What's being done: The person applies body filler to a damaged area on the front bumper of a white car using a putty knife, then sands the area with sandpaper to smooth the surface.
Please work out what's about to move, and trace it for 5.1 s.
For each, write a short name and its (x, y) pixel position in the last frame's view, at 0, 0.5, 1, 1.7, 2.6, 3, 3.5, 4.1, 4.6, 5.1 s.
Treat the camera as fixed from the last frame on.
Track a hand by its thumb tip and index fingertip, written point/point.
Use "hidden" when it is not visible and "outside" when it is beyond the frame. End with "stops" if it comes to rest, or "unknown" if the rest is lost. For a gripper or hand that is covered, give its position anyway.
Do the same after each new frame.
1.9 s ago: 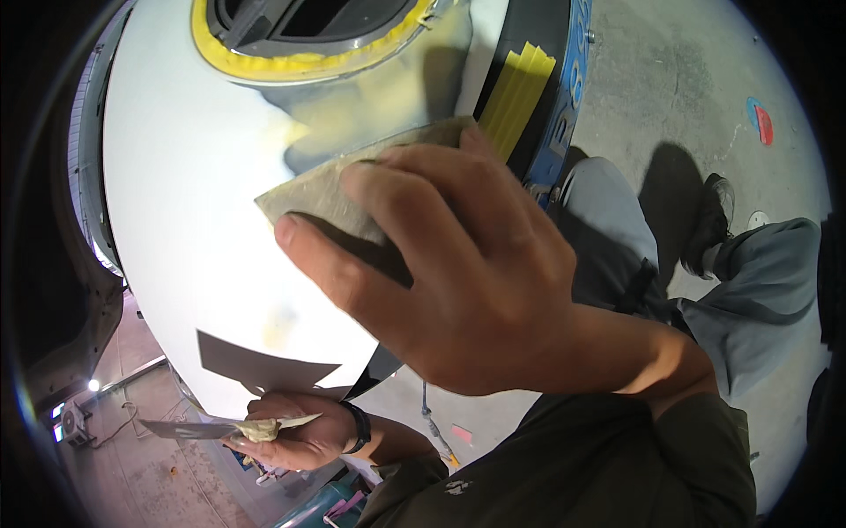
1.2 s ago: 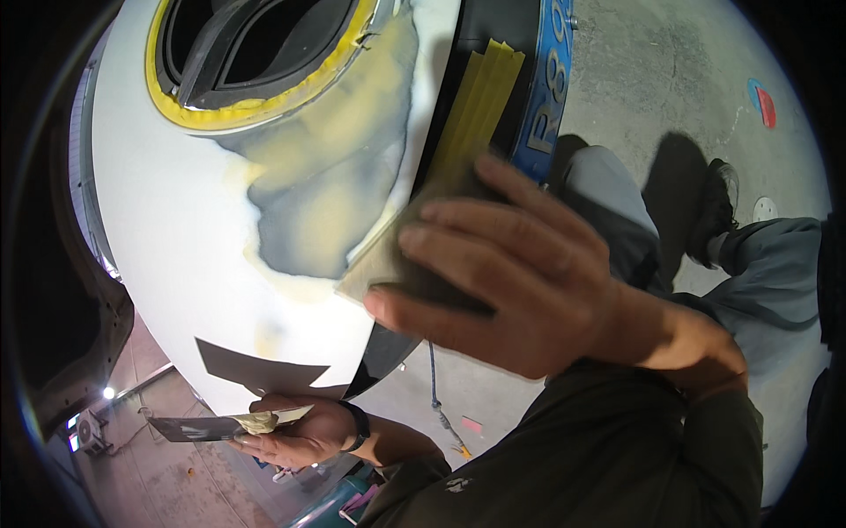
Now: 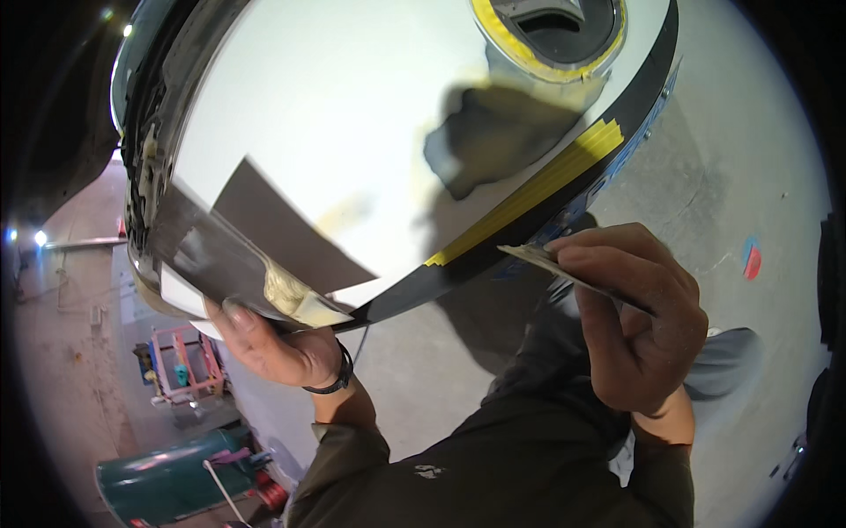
dark steel putty blade: (235, 268) (398, 189) (140, 234) (124, 248) (125, 248) (118, 256) (125, 248) stops
beige filler-coated spreader: (575, 277) (586, 259) (649, 141) (600, 98) (613, 100) (593, 95) (604, 89) (615, 113) (608, 87) (603, 87)
left hand: (242, 316)/(203, 281) (370, 285)/(318, 216) (138, 271)/(145, 241) (133, 282)/(129, 256) (132, 285)/(133, 258) (127, 290)/(127, 258) (140, 278)/(132, 260) (137, 279)/(127, 262) stops
right hand: (578, 296)/(554, 257) (574, 348)/(561, 342) (637, 189)/(632, 165) (575, 153)/(577, 130) (589, 163)/(595, 135) (568, 156)/(572, 130) (580, 156)/(583, 124) (591, 170)/(589, 144) (594, 139)/(597, 118) (584, 135)/(592, 112)

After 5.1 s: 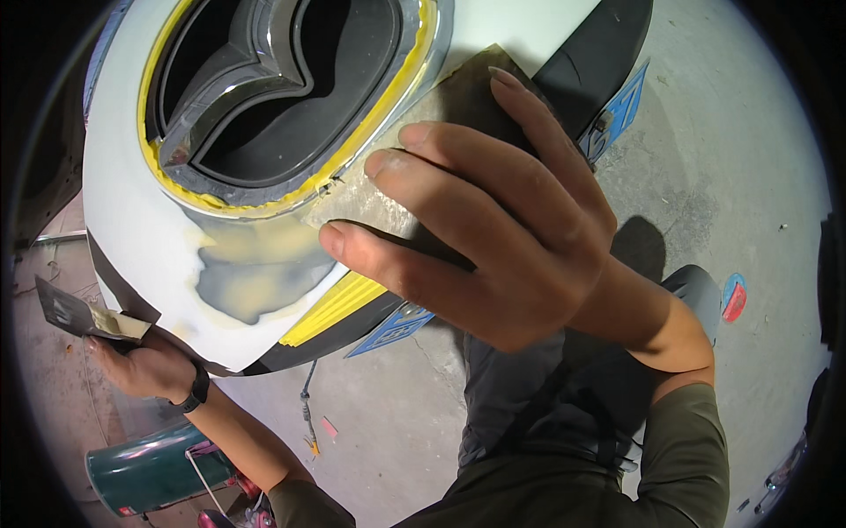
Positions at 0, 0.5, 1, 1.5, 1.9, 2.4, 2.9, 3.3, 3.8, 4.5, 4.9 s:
beige filler-coated spreader: (430, 158) (453, 175) (437, 182) (442, 188) (429, 163) (444, 183) (430, 159) (437, 173) (458, 182) (448, 184) (519, 155)
right hand: (383, 246)/(385, 218) (407, 263)/(375, 246) (393, 273)/(361, 260) (399, 278)/(363, 266) (397, 265)/(361, 258) (397, 264)/(364, 250) (393, 258)/(354, 246) (389, 265)/(357, 249) (410, 271)/(381, 251) (401, 273)/(378, 256) (481, 236)/(449, 211)

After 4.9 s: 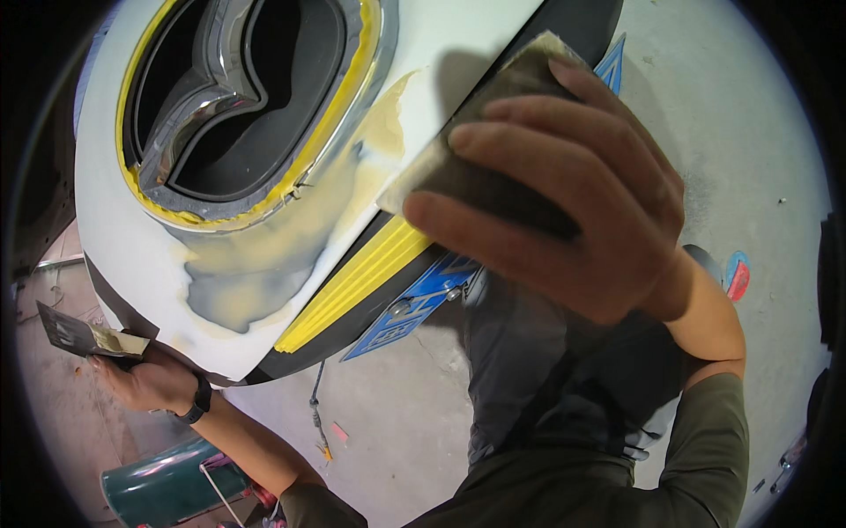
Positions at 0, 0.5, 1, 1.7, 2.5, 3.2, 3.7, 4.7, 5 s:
dark steel putty blade: (87, 337) (90, 340) (96, 331) (91, 335) (101, 322) (598, 348) (617, 350) (743, 216) (774, 219)
beige filler-coated spreader: (489, 145) (459, 98) (500, 192) (412, 200) (585, 248) (674, 307) (697, 377) (778, 275) (793, 257)
left hand: (97, 361)/(92, 342) (102, 360)/(95, 345) (103, 359)/(95, 336) (102, 363)/(92, 338) (110, 351)/(99, 335) (568, 335)/(583, 355) (581, 330)/(604, 320) (735, 224)/(731, 207) (771, 220)/(768, 205)
right hand: (460, 231)/(418, 208) (451, 201)/(406, 179) (493, 255)/(474, 214) (395, 269)/(352, 238) (570, 290)/(578, 269) (686, 297)/(687, 233) (712, 384)/(716, 364) (770, 318)/(784, 313) (786, 293)/(798, 283)

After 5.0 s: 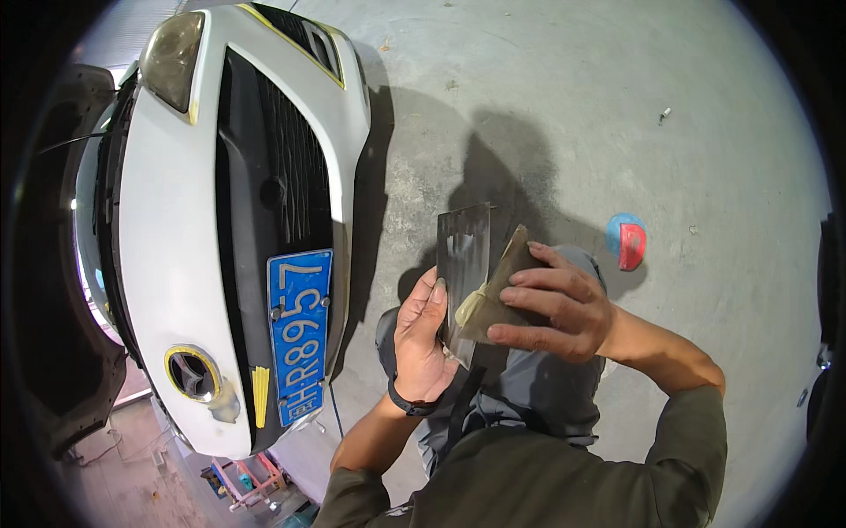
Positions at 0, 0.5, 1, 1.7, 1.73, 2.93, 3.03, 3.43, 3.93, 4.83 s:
dark steel putty blade: (464, 271) (496, 244) (494, 113) (461, 179) (458, 182) (509, 211) (506, 212) (509, 213) (510, 212) (508, 203)
beige filler-coated spreader: (509, 293) (549, 238) (562, 154) (479, 172) (479, 174) (362, 144) (352, 147) (360, 142) (358, 136) (367, 137)
left hand: (437, 288)/(451, 261) (443, 233)/(459, 208) (477, 110)/(475, 98) (448, 185)/(454, 178) (440, 184)/(449, 180) (494, 217)/(495, 219) (491, 213)/(494, 216) (491, 215)/(493, 216) (496, 220)/(495, 218) (490, 216)/(494, 213)
right hand: (518, 331)/(493, 334) (557, 228)/(544, 195) (585, 191)/(562, 160) (495, 197)/(472, 184) (498, 195)/(474, 184) (361, 146)/(357, 136) (357, 154)/(351, 144) (363, 151)/(355, 142) (364, 143)/(354, 132) (372, 143)/(360, 134)

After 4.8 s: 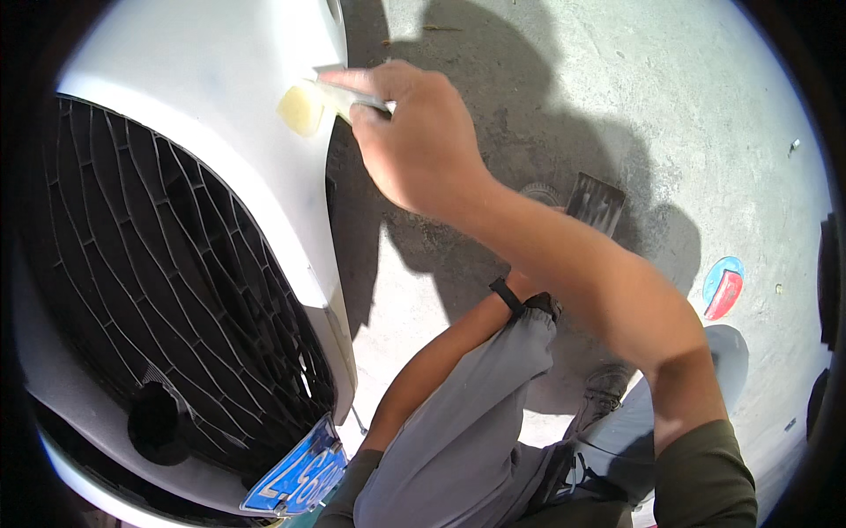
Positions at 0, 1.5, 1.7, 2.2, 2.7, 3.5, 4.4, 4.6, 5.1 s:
dark steel putty blade: (596, 207) (597, 200) (593, 214) (508, 228) (437, 205) hidden (539, 207) (580, 200) hidden
beige filler-coated spreader: (346, 98) (334, 78) (313, 115) (413, 132) (498, 169) (334, 163) (609, 154) (627, 223) (751, 504)
left hand: (568, 225)/(569, 215) (572, 241)/(568, 217) (570, 228)/(569, 218) (500, 208)/(507, 194) (433, 230)/(449, 212) (429, 243)/(442, 237) (494, 214)/(496, 189) (542, 201)/(545, 173) (792, 361)/(801, 269)
right hand: (361, 115)/(326, 92) (357, 104)/(322, 75) (326, 138)/(297, 107) (467, 144)/(415, 137) (529, 179)/(489, 165) (348, 169)/(318, 153) (627, 140)/(617, 67) (632, 212)/(621, 145) (716, 492)/outside

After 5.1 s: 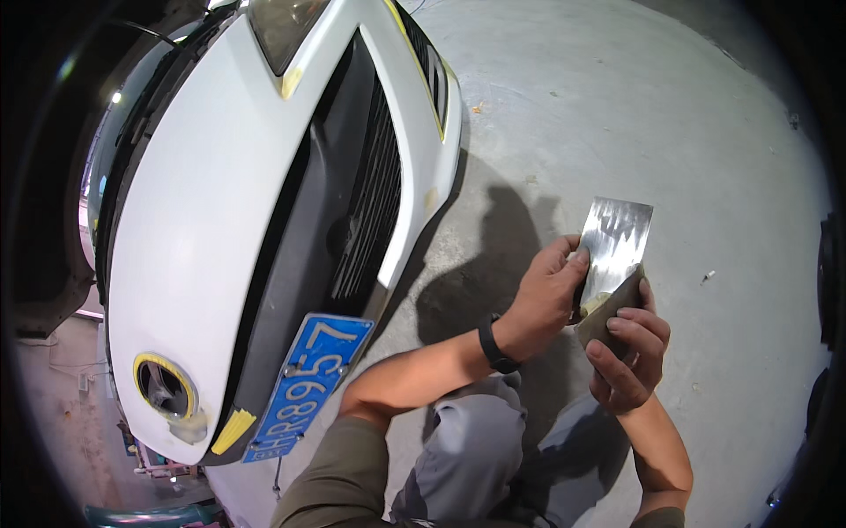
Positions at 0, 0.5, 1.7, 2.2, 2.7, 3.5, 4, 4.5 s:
dark steel putty blade: (612, 257) (648, 307) (739, 350) (733, 232) (634, 159) (559, 141) (544, 150) (551, 132)
beige filler-coated spreader: (611, 314) (691, 338) (741, 293) (715, 194) (614, 134) (533, 120) (523, 131) (523, 108)
red plastic spreader: (586, 305) (586, 305) hidden (727, 334) (706, 232) (589, 134) (592, 135) (580, 96)
blue sanding disc: (637, 370) (637, 370) (637, 370) (708, 300) (686, 198) (584, 116) (586, 129) (580, 120)
left hand: (582, 254)/(597, 249) (607, 311)/(618, 275) (727, 331)/(725, 331) (716, 221)/(713, 224) (622, 156)/(626, 160) (542, 137)/(540, 139) (527, 140)/(528, 152) (532, 124)/(531, 128)
right hand: (598, 343)/(584, 343) (693, 367)/(697, 343) (640, 386)/(655, 381) (726, 323)/(732, 316) (702, 216)/(706, 211) (584, 109)/(580, 104) (595, 125)/(593, 110) (581, 60)/(573, 66)

